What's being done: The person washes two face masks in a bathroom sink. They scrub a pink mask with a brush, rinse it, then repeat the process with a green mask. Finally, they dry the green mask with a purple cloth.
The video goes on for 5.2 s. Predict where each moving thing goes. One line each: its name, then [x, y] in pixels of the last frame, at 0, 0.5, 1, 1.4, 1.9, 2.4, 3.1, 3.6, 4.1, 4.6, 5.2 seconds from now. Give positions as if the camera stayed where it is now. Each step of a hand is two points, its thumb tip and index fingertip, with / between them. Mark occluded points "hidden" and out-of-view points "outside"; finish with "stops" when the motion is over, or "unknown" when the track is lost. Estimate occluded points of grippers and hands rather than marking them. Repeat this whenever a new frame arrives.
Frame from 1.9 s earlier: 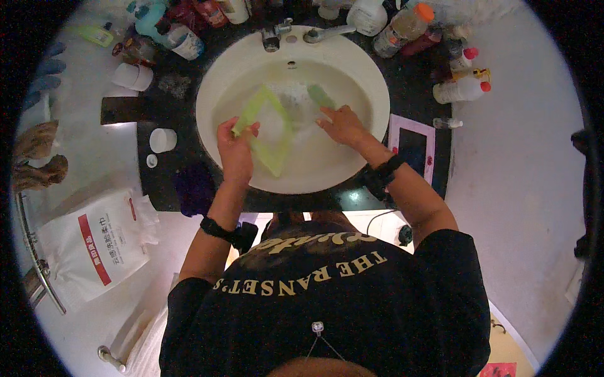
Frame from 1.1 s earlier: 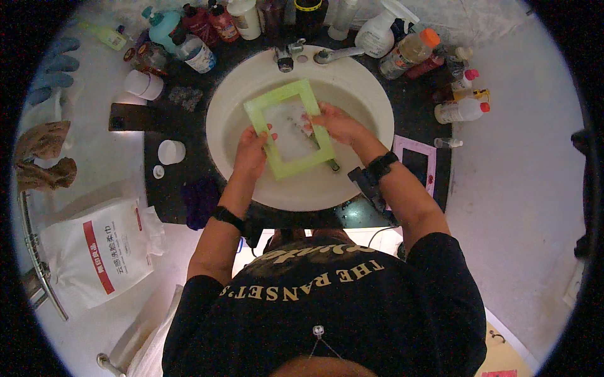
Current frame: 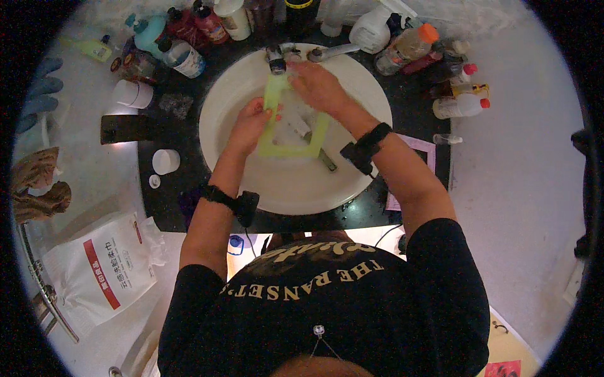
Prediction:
green rectangular frame: [294, 118] [267, 130] [298, 129] [291, 124] [300, 130] [299, 125] [277, 136] [274, 123] [285, 138] [270, 137] [268, 122]
green scrub brush: [312, 141] [312, 141] [312, 141] [319, 140] [327, 107] [294, 136] [311, 113] [296, 92] [293, 118] [305, 116] [301, 125]
left hand: [271, 111]/[275, 102] [240, 128]/[241, 119] [273, 117]/[277, 110] [263, 115]/[267, 106] [279, 120]/[283, 112] [267, 119]/[273, 111] [255, 155]/[251, 144] [246, 130]/[245, 118] [251, 135]/[252, 126] [235, 150]/[233, 139] [234, 133]/[232, 122]
right hand: [292, 83]/[290, 65] [262, 103]/[275, 79] [319, 128]/[322, 123] [315, 160]/[314, 142] [327, 133]/[332, 115] [303, 143]/[302, 124] [310, 140]/[317, 113] [306, 116]/[297, 84] [298, 138]/[295, 118] [316, 142]/[313, 120] [310, 149]/[307, 127]

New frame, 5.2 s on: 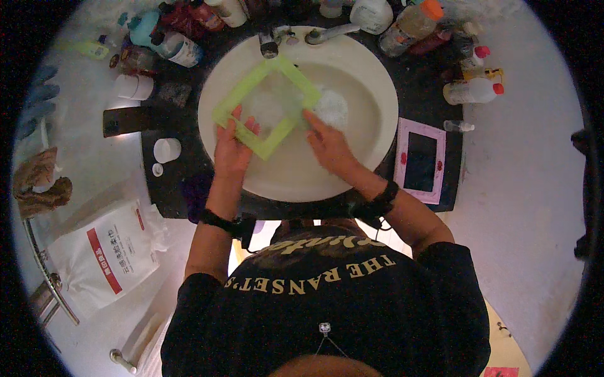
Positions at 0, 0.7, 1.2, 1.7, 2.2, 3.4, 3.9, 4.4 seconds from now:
green rectangular frame: [267, 107] [290, 113] [280, 117] [303, 98] [303, 88] [295, 130] [289, 141] [279, 140]
green scrub brush: [297, 108] [337, 105] [322, 105] [345, 100] [343, 130] [336, 145] stops
left hand: [231, 119]/[231, 108] [279, 150]/[293, 136] [263, 143]/[240, 120] [274, 106]/[278, 102] [276, 94]/[282, 94] [274, 138]/[284, 135] [262, 144]/[270, 140] [259, 137]/[267, 132]
right hand: [309, 134]/[306, 111] [326, 114]/[331, 107] [310, 125]/[312, 109] [337, 114]/[353, 94] [345, 149]/[351, 129] [319, 52]/[311, 41] [332, 139]/[323, 121] [309, 199]/[298, 188]

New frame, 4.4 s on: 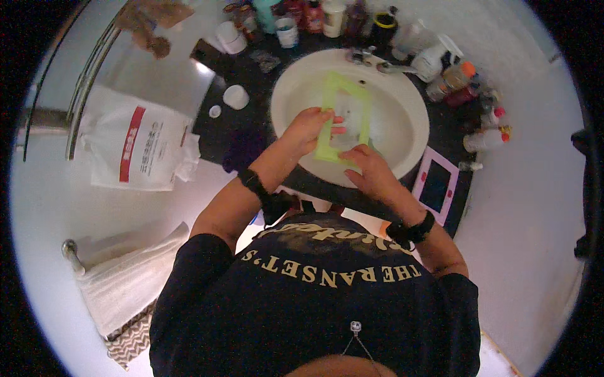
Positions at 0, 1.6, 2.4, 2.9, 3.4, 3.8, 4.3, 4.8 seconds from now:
green rectangular frame: [344, 118] hidden [343, 115] [339, 127] [361, 94] [320, 75] [342, 118] [317, 68]
purple cloth: [243, 151] [376, 68] [417, 113] [400, 100] [332, 89] [350, 132] [381, 115] [381, 138]
left hand: [331, 110]/[334, 112] [360, 120]/[368, 96] [325, 81]/[336, 69] [327, 94]/[341, 77] [320, 51]/[338, 45] [281, 46]/[293, 39] [312, 65]/[332, 65] [275, 46]/[288, 38]
right hand: [349, 173]/[345, 159] [347, 90]/[366, 82] [412, 108]/[424, 96] [405, 98]/[414, 85] [318, 114]/[330, 99] [346, 156]/[349, 147] [377, 100]/[388, 88] [392, 120]/[393, 114]

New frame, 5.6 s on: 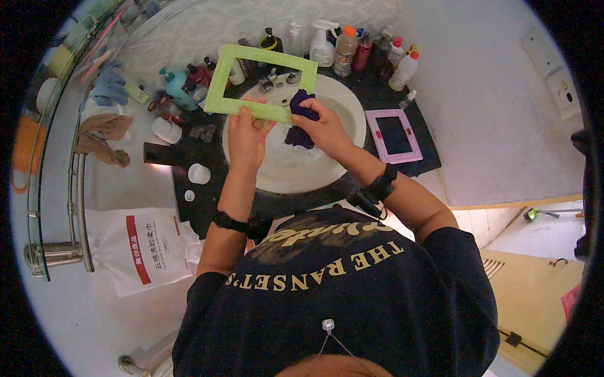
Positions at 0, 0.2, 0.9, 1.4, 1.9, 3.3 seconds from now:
green rectangular frame: [261, 84] [267, 82] [286, 113] [271, 112] [233, 138] [408, 157]
purple cloth: [302, 119] [304, 111] [310, 91] [280, 151] [336, 136] [421, 178]
left hand: [243, 106]/[249, 96] [251, 111]/[258, 104] [272, 136]/[274, 127] [253, 141]/[255, 133] [218, 167]/[222, 162] [377, 151]/[382, 154]
right hand: [293, 118]/[296, 110] [293, 127]/[298, 117] [302, 118]/[303, 104] [290, 168]/[285, 159] [339, 136]/[339, 134] [435, 173]/[429, 170]

